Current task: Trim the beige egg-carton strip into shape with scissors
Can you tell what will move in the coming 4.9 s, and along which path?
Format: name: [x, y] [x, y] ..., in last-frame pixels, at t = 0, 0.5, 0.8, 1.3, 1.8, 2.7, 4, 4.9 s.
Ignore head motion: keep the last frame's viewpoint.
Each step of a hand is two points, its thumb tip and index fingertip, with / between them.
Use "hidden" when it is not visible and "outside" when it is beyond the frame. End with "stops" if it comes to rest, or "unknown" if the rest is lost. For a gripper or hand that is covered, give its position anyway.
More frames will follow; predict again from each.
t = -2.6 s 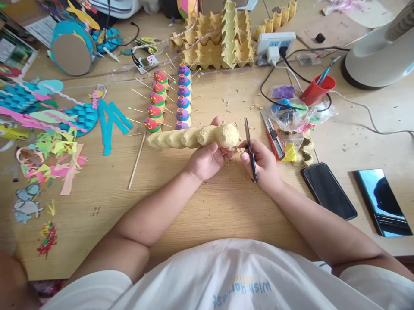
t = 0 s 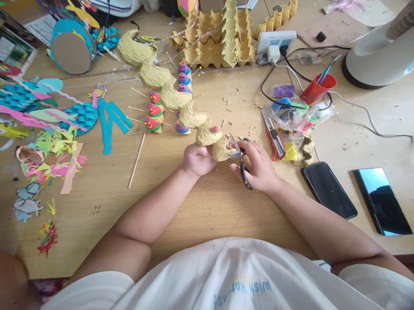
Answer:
beige egg-carton strip: [180, 105] [181, 104] [181, 104] [182, 105] [183, 105] [183, 105] [255, 138] [238, 165]
black-handled scissors: [241, 161] [241, 163] [241, 163] [241, 164] [241, 163] [243, 159] [275, 142] [258, 144]
left hand: [208, 152]/[216, 125] [207, 155]/[214, 137] [208, 153]/[215, 135] [209, 154]/[217, 133] [208, 156]/[217, 135] [207, 153]/[214, 136] [234, 156]/[242, 172] [213, 124]/[216, 133]
right hand: [226, 168]/[231, 148] [226, 172]/[228, 150] [226, 173]/[228, 150] [226, 174]/[228, 152] [227, 175]/[228, 155] [229, 166]/[234, 156] [259, 138]/[255, 139] [244, 154]/[244, 144]

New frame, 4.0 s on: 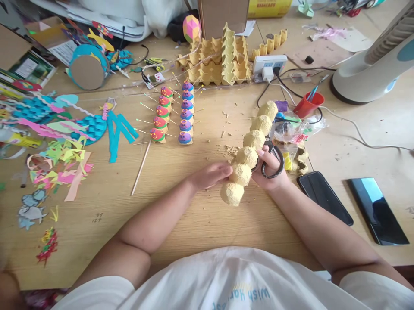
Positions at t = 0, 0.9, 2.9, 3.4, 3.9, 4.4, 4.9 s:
beige egg-carton strip: [251, 149] [236, 174] [203, 147] [201, 147] [235, 134] stops
black-handled scissors: [269, 153] [254, 155] [267, 152] [257, 154] [260, 153] [263, 151] [262, 151]
left hand: [232, 166]/[240, 181] [213, 136]/[216, 144] [210, 145]/[212, 135] [199, 141]/[216, 139] [223, 148]/[233, 145] [233, 153]/[230, 140] [231, 151]/[227, 138]
right hand: [255, 149]/[252, 150] [241, 164]/[242, 154] [262, 141]/[259, 145] [245, 153]/[247, 148] [246, 157]/[248, 147] [249, 150]/[252, 143] [246, 153]/[250, 144]

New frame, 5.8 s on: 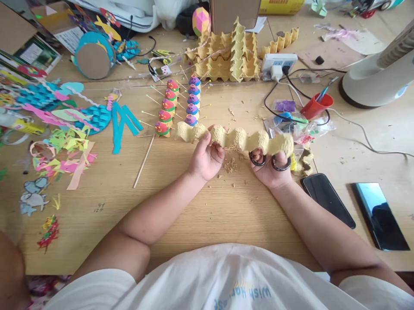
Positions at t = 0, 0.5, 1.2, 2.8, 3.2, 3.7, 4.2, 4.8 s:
beige egg-carton strip: [230, 138] [233, 138] [233, 138] [217, 145] [215, 155] [228, 152] [253, 142] [241, 135]
black-handled scissors: [269, 158] [266, 153] [265, 151] [288, 149] [256, 155] [254, 156] [274, 146] [268, 148]
left hand: [210, 127]/[214, 122] [223, 140]/[210, 126] [240, 157]/[229, 134] [184, 134]/[195, 122] [188, 132]/[205, 120] [209, 139]/[226, 131] [245, 158]/[247, 159] [234, 145]/[238, 144]
right hand: [273, 140]/[268, 145] [265, 143]/[260, 145] [255, 149]/[253, 137] [267, 145]/[278, 138] [239, 163]/[244, 151] [238, 170]/[243, 152] [260, 144]/[263, 139] [263, 146]/[255, 143]

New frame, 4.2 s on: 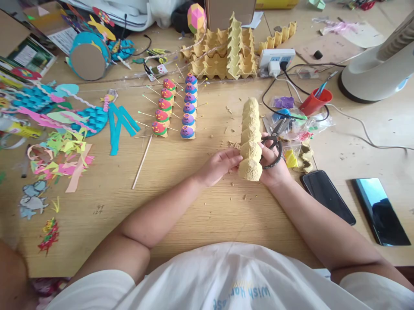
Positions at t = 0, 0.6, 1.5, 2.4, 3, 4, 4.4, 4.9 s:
beige egg-carton strip: [251, 139] [238, 133] [234, 130] [236, 134] stops
black-handled scissors: [272, 143] [266, 145] [235, 182] [246, 187] [245, 186] stops
left hand: [243, 156]/[245, 157] [232, 143]/[235, 143] [231, 139]/[229, 141] [238, 145]/[233, 149] stops
right hand: [257, 142]/[261, 137] [260, 144]/[252, 141] [222, 187]/[233, 183] [229, 190]/[241, 188] [230, 189]/[241, 189] [232, 185]/[241, 181] stops

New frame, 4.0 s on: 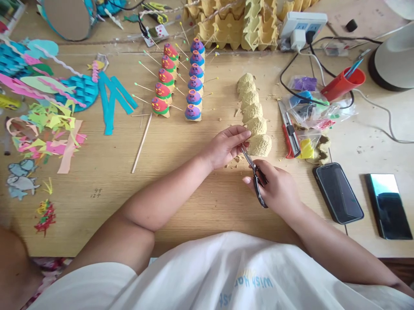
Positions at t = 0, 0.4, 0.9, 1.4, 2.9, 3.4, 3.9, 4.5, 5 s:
beige egg-carton strip: [254, 115] [254, 114] [253, 115] [253, 115] [260, 124] [266, 131] stops
black-handled scissors: [255, 175] [255, 174] [255, 173] [251, 179] [273, 185] stops
left hand: [253, 131]/[245, 135] [254, 130]/[245, 135] [254, 129]/[245, 135] [254, 128]/[246, 134] [250, 131]/[249, 138] [253, 138]/[253, 143] stops
right hand: [242, 174]/[250, 170] [243, 173]/[251, 170] [243, 173]/[250, 169] [237, 185]/[244, 174] [278, 192]/[255, 192] [280, 198]/[252, 194] [285, 200]/[253, 195] [281, 196]/[256, 197] [278, 196]/[257, 199]

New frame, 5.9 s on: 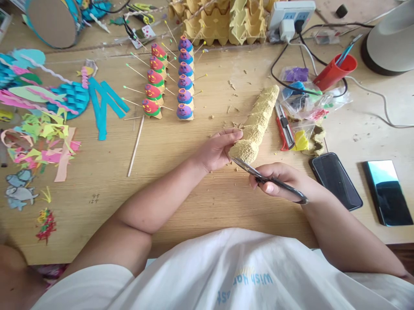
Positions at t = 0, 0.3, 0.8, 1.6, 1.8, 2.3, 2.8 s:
left hand: [245, 132]/[243, 138] [244, 131]/[242, 136] [245, 127]/[242, 132] [251, 133]/[242, 140] stops
right hand: [262, 189]/[257, 191] [262, 188]/[262, 192] [257, 194]/[251, 192] [258, 185]/[256, 191] [257, 187]/[258, 192] [255, 185]/[261, 192] [251, 190]/[265, 192]

